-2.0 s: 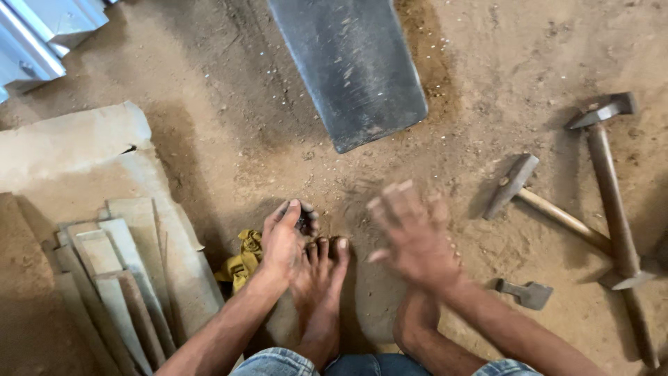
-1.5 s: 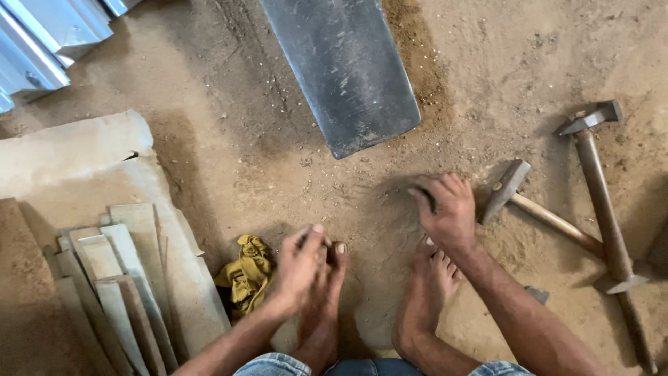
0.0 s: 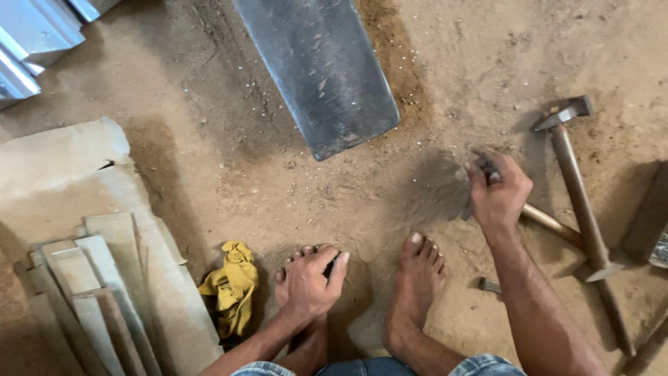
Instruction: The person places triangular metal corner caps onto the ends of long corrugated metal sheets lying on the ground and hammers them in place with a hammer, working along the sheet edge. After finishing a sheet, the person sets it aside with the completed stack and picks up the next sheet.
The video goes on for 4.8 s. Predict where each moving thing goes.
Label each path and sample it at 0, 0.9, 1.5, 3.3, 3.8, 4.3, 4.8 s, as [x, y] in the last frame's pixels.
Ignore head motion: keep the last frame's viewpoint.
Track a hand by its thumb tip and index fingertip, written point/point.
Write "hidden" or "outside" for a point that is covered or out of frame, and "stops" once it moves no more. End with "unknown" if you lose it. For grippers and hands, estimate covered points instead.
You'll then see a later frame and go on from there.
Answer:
left hand: [345, 258]/[336, 261] [342, 216]/[339, 184] [357, 274]/[353, 265] [355, 264]/[352, 259] [343, 244]/[333, 238] [261, 153]/[291, 161] [379, 137]/[421, 143]
right hand: [463, 167]/[470, 148] [473, 172]/[476, 164] [407, 216]/[399, 200] [471, 182]/[474, 172] [579, 123]/[567, 114] outside [454, 136]/[414, 127]

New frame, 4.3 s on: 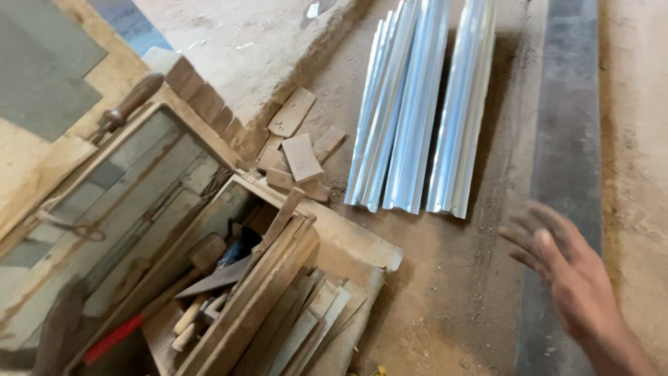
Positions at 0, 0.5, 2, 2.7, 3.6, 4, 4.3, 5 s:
left hand: [462, 350]/[467, 371] outside outside outside outside outside outside outside
right hand: [546, 250]/[540, 226] outside outside outside outside outside outside outside

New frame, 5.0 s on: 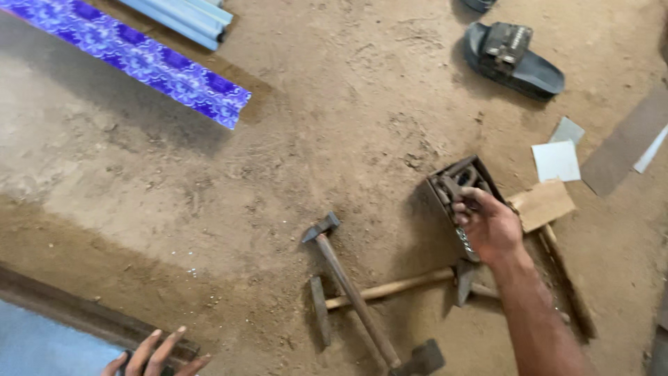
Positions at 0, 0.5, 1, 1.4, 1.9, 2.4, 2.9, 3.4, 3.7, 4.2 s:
hammer with long dark handle: [349, 288] [349, 288] [384, 289] [465, 283] stops
hammer with light wooden handle: [382, 290] [382, 290] [442, 322] [481, 332] stops
flat wide metal chisel: [420, 361] [420, 361] [420, 361] [405, 366] [506, 266] [493, 227] stops
left hand: [196, 357]/[206, 340] outside/[196, 353] outside/[203, 353] outside/[203, 355] outside/[196, 358] outside/[206, 355] outside/[193, 359] outside/[193, 361] outside/[193, 369] outside/[196, 363]
right hand: [482, 187]/[462, 188] [395, 274]/[414, 232] [406, 306]/[403, 286] outside/[408, 353] [498, 321]/[513, 315] outside [527, 280]/[529, 269] [530, 257]/[526, 252] [571, 292]/[562, 276] [607, 367]/[605, 358]

